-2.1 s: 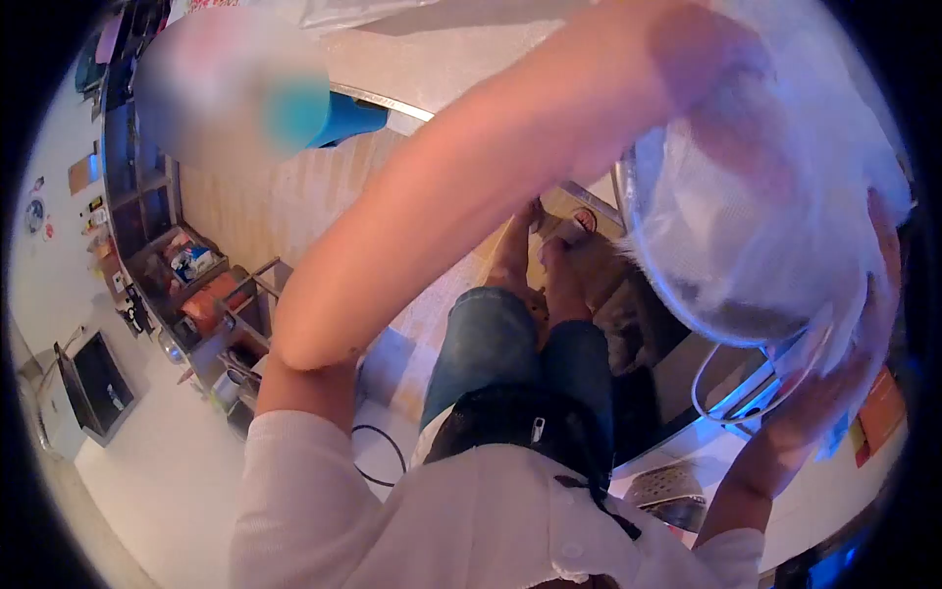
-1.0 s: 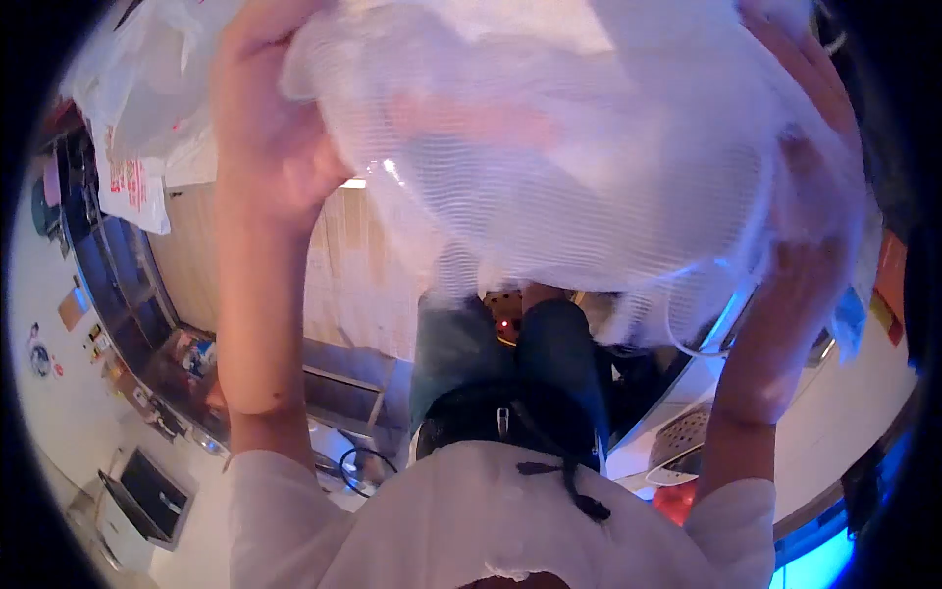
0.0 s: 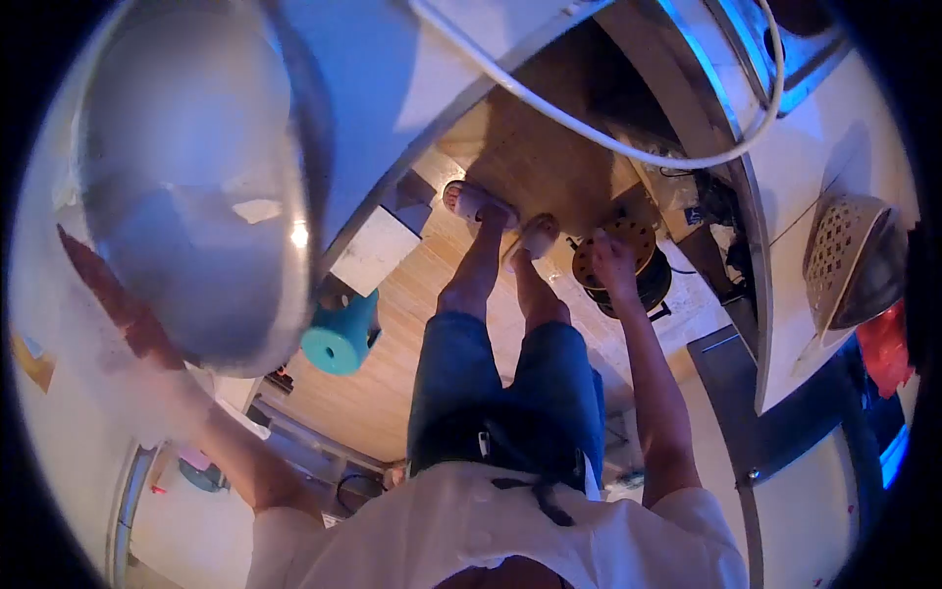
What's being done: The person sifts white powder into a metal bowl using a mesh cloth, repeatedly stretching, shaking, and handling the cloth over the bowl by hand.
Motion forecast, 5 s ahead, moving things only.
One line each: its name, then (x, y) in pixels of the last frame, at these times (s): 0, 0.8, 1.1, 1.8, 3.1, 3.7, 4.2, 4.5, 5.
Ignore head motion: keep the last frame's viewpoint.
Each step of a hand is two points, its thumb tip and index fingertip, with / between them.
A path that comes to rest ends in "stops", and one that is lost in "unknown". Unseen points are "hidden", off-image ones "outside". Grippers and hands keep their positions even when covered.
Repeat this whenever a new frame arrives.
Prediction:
white mesh cloth: (96, 309) (128, 431) (116, 455) (104, 471) (213, 572) (162, 409) (94, 395) (50, 343) hidden
left hand: (70, 334)/(64, 262) (105, 436)/(80, 372) (104, 468)/(72, 407) (100, 493)/(58, 438) (194, 580)/(176, 577) (147, 460)/(140, 416) (91, 389)/(93, 339) (82, 386)/(73, 344) (46, 358)/(47, 322)
right hand: (591, 244)/(597, 249) (550, 218)/(550, 206) (634, 244)/(604, 226) (616, 290)/(608, 270) (582, 329)/(584, 309) (580, 377)/(572, 366) unknown

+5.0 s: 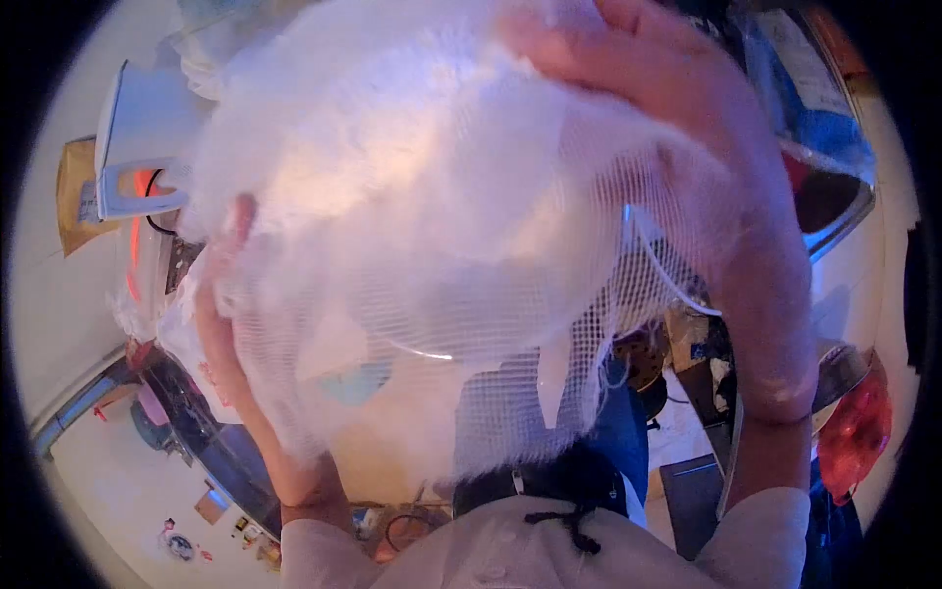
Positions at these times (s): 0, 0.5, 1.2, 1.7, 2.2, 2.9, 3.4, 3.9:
white mesh cloth: (434, 191) (343, 184) (349, 198) (363, 193) (362, 219) hidden hidden (306, 214)
left hand: (272, 238)/(271, 206) (213, 221)/(229, 171) (227, 231)/(226, 191) (257, 245)/(241, 208) (207, 220)/(230, 185) unknown
right hand: (535, 105)/(505, 51) outside/(493, 41) (537, 84)/(517, 87) (520, 125)/(503, 119) (503, 143)/(486, 135) (484, 251)/(470, 241) (480, 263)/(479, 249) (449, 259)/(444, 253)

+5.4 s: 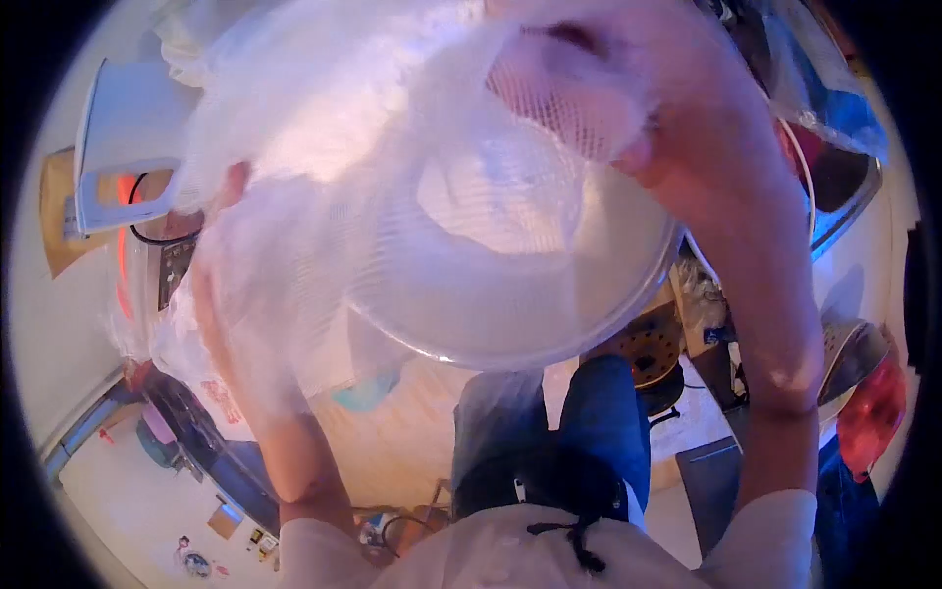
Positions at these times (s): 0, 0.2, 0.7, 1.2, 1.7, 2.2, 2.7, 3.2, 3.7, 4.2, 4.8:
white mesh cloth: (375, 133) (390, 122) (407, 187) (424, 193) (416, 219) (442, 218) (447, 213) (441, 240) (437, 234) (462, 250) (467, 263)
left hand: (225, 182)/(260, 138) (230, 201)/(263, 166) (302, 222)/(323, 208) (317, 233)/(342, 212) (306, 251)/(327, 227) (310, 229)/(330, 209) (325, 250)/(352, 228) (320, 258)/(341, 226) (319, 246)/(349, 228) (319, 249)/(351, 227) (322, 263)/(347, 232)
right hand: outside/(492, 13) outside/(494, 15) (587, 39)/(545, 46) (567, 88)/(538, 94) (543, 198)/(536, 133) (592, 114)/(561, 118) (572, 106)/(551, 116) (603, 102)/(567, 99) (606, 126)/(573, 119) (625, 137)/(589, 123) (643, 144)/(604, 126)

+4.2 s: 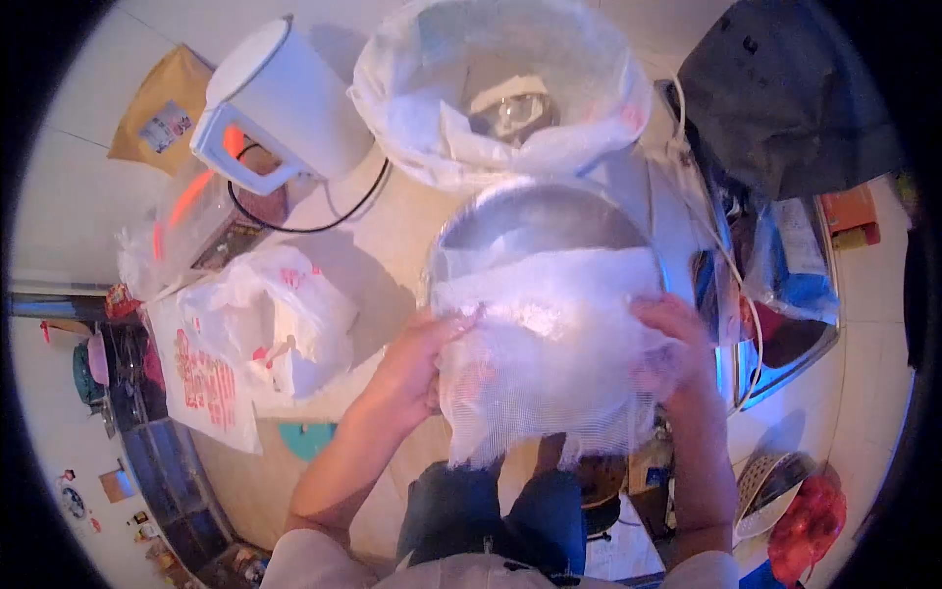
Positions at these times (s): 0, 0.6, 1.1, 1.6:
left hand: (468, 304)/(481, 300) (465, 313)/(474, 301) (471, 318)/(486, 310) (445, 327)/(464, 316)
right hand: (641, 302)/(624, 290) (648, 307)/(632, 294) (634, 306)/(619, 294) (682, 333)/(661, 308)

